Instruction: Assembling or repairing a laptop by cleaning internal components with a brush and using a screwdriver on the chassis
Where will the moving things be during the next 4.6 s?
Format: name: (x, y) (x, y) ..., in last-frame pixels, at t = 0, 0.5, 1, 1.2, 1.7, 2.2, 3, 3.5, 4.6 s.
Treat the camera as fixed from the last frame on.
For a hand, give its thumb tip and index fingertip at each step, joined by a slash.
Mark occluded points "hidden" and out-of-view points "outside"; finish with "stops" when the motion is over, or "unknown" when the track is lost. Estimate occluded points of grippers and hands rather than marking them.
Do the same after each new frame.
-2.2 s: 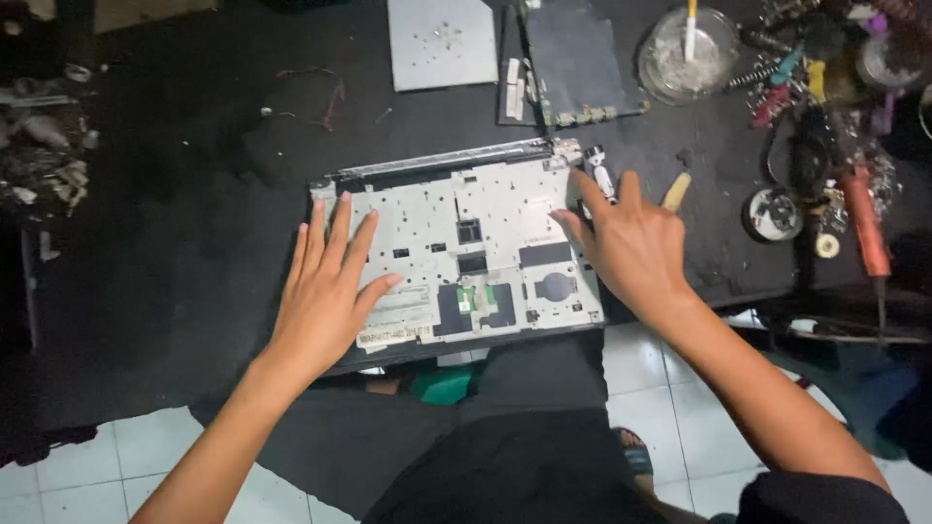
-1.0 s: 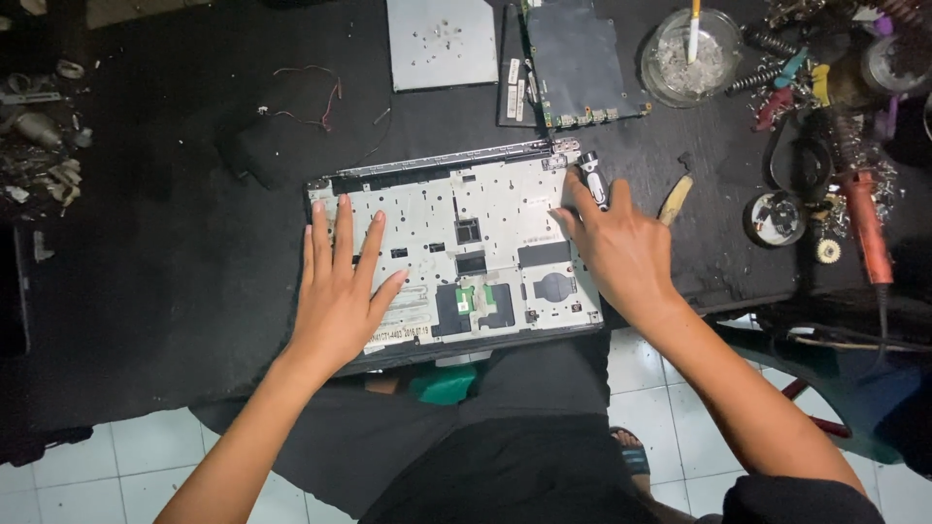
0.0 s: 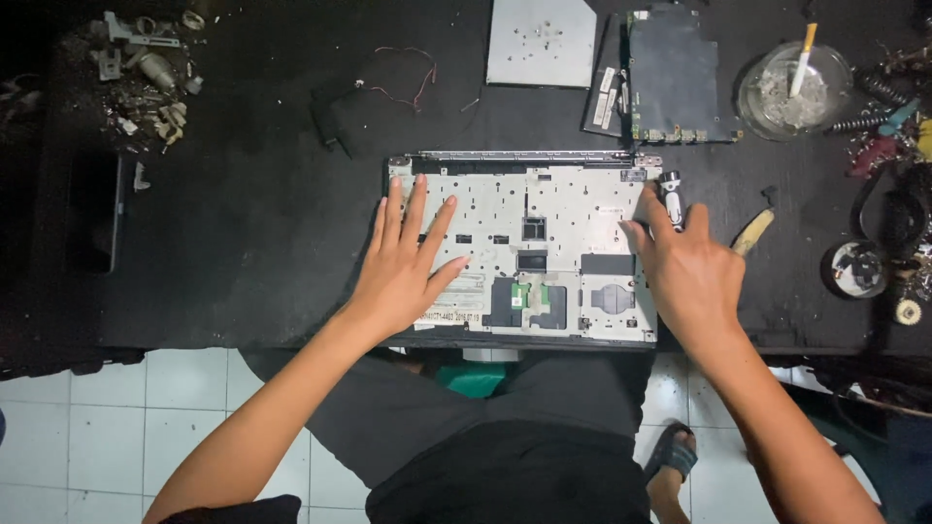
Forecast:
black and white screwdriver: (671, 202) (672, 203) (682, 200) (601, 245) (496, 369) (452, 265) (458, 101) (449, 89) (537, 318)
small metal screwdriver bit: (470, 105) (470, 105) (470, 105) (470, 105) (470, 105) (470, 105) hidden hidden (573, 337)
small metal screwdriver bit: hidden hidden hidden hidden (579, 368) (626, 297) (695, 193) (698, 187) (556, 123)
left hand: (467, 261)/(456, 198) (468, 259)/(456, 197) (469, 263)/(459, 199) (481, 291)/(490, 236) (495, 380)/(505, 363) (465, 281)/(477, 267) (467, 108)/(454, 100) (459, 94)/(446, 91) (575, 341)/(582, 339)
right hand: (629, 225)/(645, 197) (631, 225)/(646, 197) (640, 227)/(652, 190) (633, 312)/(574, 255) (575, 390)/(583, 369) (736, 250)/(721, 265) (727, 223)/(724, 208) (693, 195)/(704, 191) (582, 344)/(570, 331)

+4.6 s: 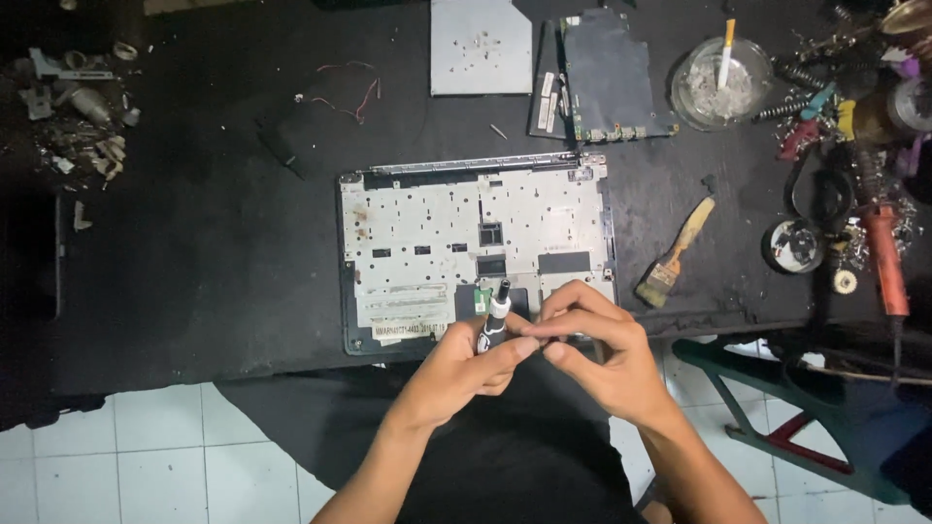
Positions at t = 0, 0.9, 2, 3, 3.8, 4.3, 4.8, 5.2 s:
black and white screwdriver: (494, 323) (487, 345) (696, 272) (658, 257) (680, 321) (664, 334) (650, 337) (726, 253)
small metal screwdriver bit: (533, 338) (534, 308) (638, 251) (638, 191) (573, 333) (555, 316) (554, 301) (626, 230)
left hand: (532, 343)/(539, 339) (513, 351)/(526, 315) (485, 236)/(509, 211) (449, 34)/(445, 40) (534, 311)/(546, 308) (534, 321)/(547, 319) (530, 309)/(543, 302) (422, 292)/(441, 262)
right hand: (537, 345)/(525, 333) (548, 305)/(546, 298) (665, 253)/(684, 240) (637, 246)/(642, 229) (646, 326)/(747, 293) (619, 327)/(739, 328) (585, 363)/(718, 346) (684, 231)/(815, 247)

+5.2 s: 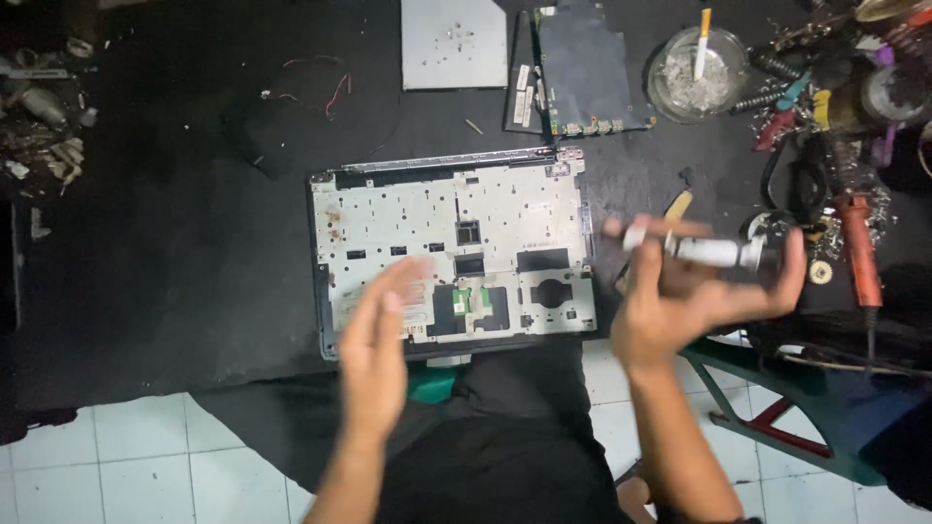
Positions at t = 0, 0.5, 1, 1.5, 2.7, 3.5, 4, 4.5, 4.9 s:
black and white screwdriver: (699, 250) (636, 123) (622, 126) (616, 131) (614, 129) (614, 127) (612, 130) stops
left hand: (392, 297)/(413, 264) (430, 291)/(414, 236) stops
right hand: (658, 228)/(786, 244) (613, 133)/(691, 92) (604, 140)/(670, 100) (587, 144)/(653, 98) (586, 141)/(650, 93) (588, 145)/(652, 91) (587, 145)/(647, 94) (583, 146)/(642, 96) (577, 150)/(644, 104)

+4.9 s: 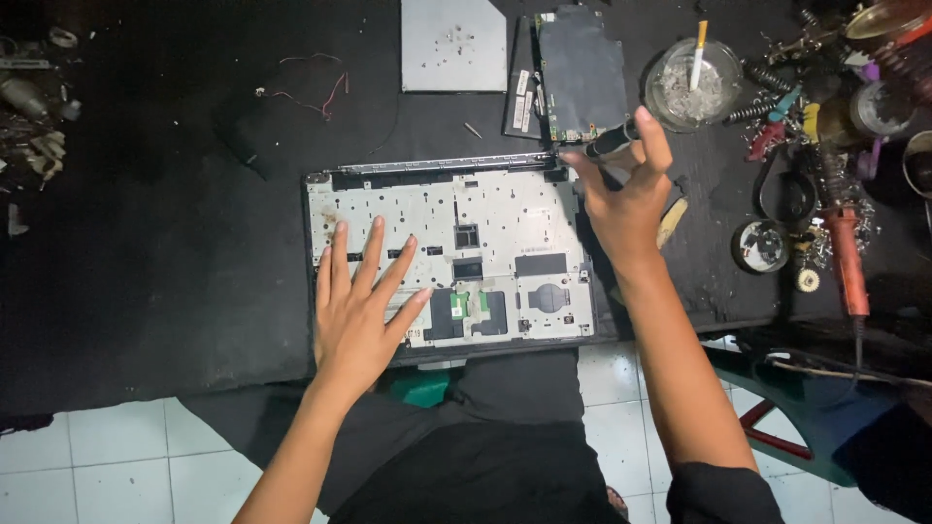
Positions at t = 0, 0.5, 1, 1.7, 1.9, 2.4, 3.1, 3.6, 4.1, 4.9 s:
black and white screwdriver: (610, 141) (605, 146) (604, 148) (611, 146) (610, 144) (606, 145) (682, 171) (692, 394) (668, 394) (323, 139)
tiny screw: hidden hidden hidden hidden hidden hidden (515, 216) (511, 348) (507, 349) hidden
left hand: (429, 294)/(416, 244) (428, 304)/(418, 245) (440, 81)/(444, 79) (462, 50)/(453, 47) (458, 50)/(451, 43) (452, 34)/(444, 31) (515, 230)/(509, 208) (506, 354)/(482, 321) (506, 348)/(480, 320) (421, 278)/(391, 221)
right hand: (579, 156)/(648, 113) (584, 160)/(637, 125) (594, 163)/(630, 129) (584, 157)/(637, 124) (587, 155)/(636, 125) (589, 158)/(632, 123) (595, 195)/(709, 158) (606, 389)/(645, 361) (583, 385)/(613, 361) (313, 167)/(323, 98)

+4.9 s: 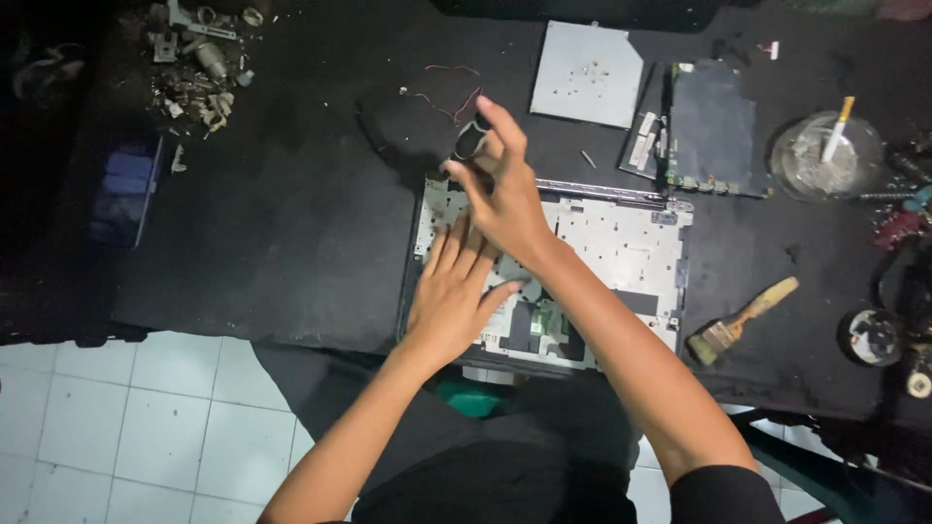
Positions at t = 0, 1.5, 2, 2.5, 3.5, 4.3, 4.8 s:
black and white screwdriver: (470, 140) (438, 159) (436, 164) (436, 169) hidden hidden hidden
left hand: (518, 285)/(503, 226) (517, 283)/(502, 243) (517, 284)/(501, 246) (515, 285)/(501, 240) (515, 284)/(499, 250) (518, 282)/(505, 236) (512, 285)/(503, 234)
right hand: (451, 163)/(485, 104) (434, 184)/(430, 124) (436, 181)/(424, 129) (441, 180)/(421, 136) (439, 177)/(426, 136) (445, 179)/(429, 130) (453, 175)/(423, 135)

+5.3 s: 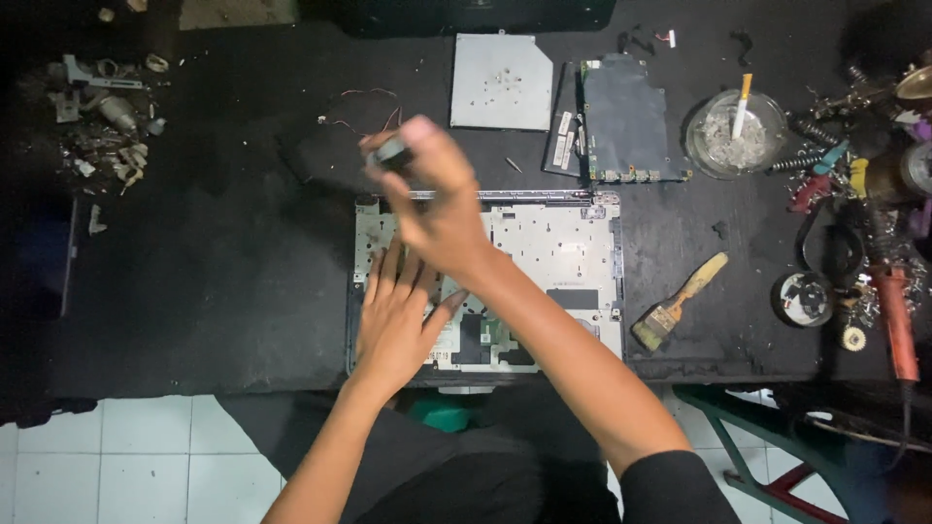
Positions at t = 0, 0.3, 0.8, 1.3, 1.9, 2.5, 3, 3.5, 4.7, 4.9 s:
black and white screwdriver: (390, 151) (682, 206) (694, 246) (688, 244) (657, 250) stops
wooden-handled paintbrush: (677, 303) (677, 303) (677, 303) (677, 303) (677, 303) (559, 299) (491, 231) (358, 197) (616, 378) (633, 381)
small metal screwdriver bit: hidden hidden (611, 271) (608, 273) (635, 308) stops
left hand: (463, 295)/(440, 255) (466, 304)/(468, 253) (505, 305)/(502, 243) (509, 300)/(503, 240) (499, 302)/(506, 252) (430, 331)/(422, 272) (426, 336)/(415, 278) (434, 328)/(436, 286) (444, 332)/(448, 281) (443, 330)/(446, 286)
right hand: (382, 172)/(388, 122) (641, 209)/(811, 225) (671, 250)/(775, 230) (662, 248)/(768, 232) (690, 265)/(734, 291) (551, 310)/(555, 305) (488, 258)/(501, 247) (366, 217)/(357, 189) (609, 403)/(621, 392) (611, 382)/(622, 368)

